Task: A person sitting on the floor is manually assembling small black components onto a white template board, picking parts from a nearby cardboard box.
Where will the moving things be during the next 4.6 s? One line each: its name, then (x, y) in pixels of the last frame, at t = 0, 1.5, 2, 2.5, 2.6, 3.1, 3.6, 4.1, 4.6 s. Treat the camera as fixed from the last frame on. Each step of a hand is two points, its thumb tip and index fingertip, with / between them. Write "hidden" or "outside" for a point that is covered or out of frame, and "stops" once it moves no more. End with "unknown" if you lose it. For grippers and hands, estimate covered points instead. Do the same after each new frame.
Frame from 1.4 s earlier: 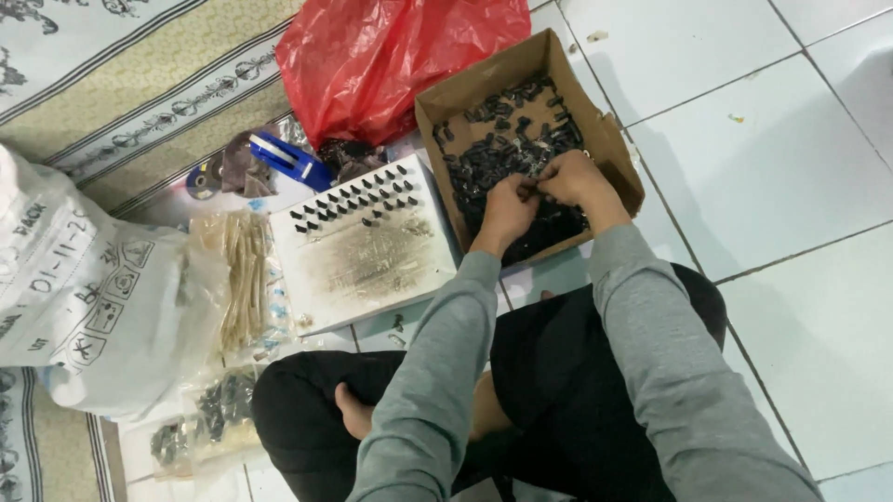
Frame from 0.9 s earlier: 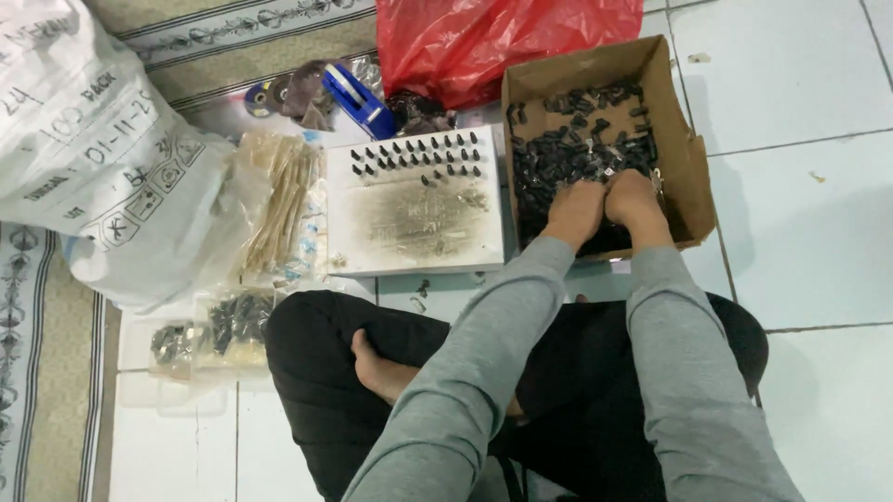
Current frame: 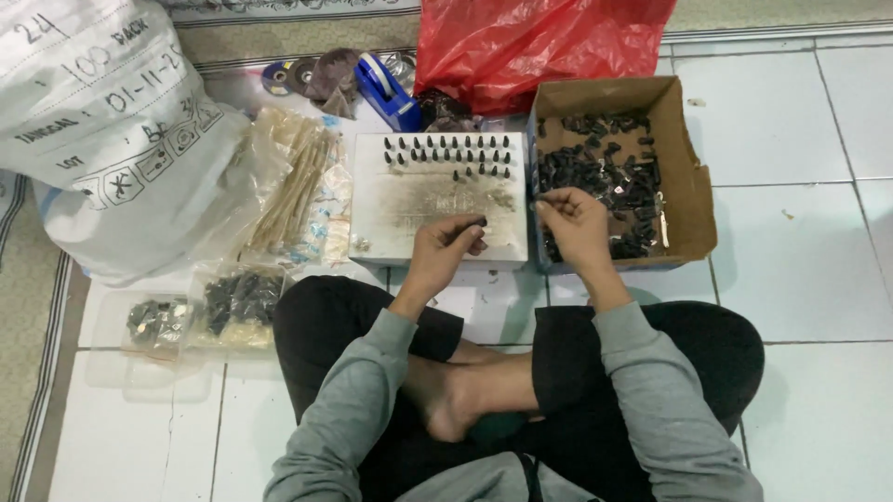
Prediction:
small black plastic component: (481, 220) (472, 224) (468, 217) (443, 173) (443, 174) (448, 175) stops
tiny metal clip: (537, 204) (478, 223) (478, 216) (473, 222) (473, 223) (471, 221) (473, 221) (479, 212) hidden
left hand: (476, 230)/(480, 219) (465, 225)/(470, 213) (465, 219)/(465, 207) (443, 177)/(441, 169) (445, 179)/(442, 171) (450, 178)/(447, 172) (450, 182)/(445, 172) (463, 204)/(458, 188) (590, 214)/(592, 203)
right hand: (539, 207)/(544, 199) (483, 225)/(481, 224) (483, 220)/(481, 216) (477, 229)/(474, 223) (478, 229)/(474, 224) (475, 229)/(471, 225) (479, 229)/(473, 223) (482, 225)/(480, 212) (643, 211)/(640, 202)

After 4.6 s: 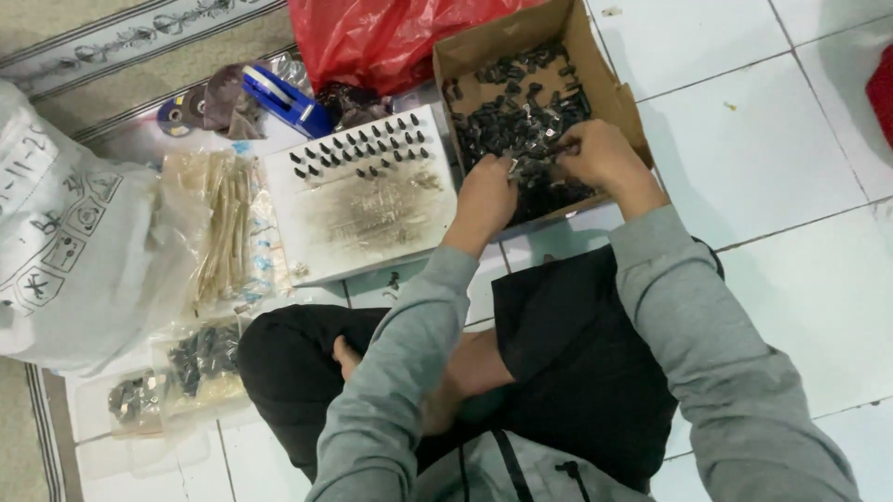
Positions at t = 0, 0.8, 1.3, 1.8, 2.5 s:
small black plastic component: hidden hidden hidden (446, 189) (326, 228)
left hand: (510, 178)/(510, 165) (537, 169)/(541, 149) (534, 165)/(538, 175) (448, 204)/(450, 187) (318, 238)/(319, 224)
right hand: (566, 159)/(562, 148) (549, 163)/(550, 160) (557, 159)/(565, 162) (529, 160)/(526, 156) (343, 225)/(343, 230)

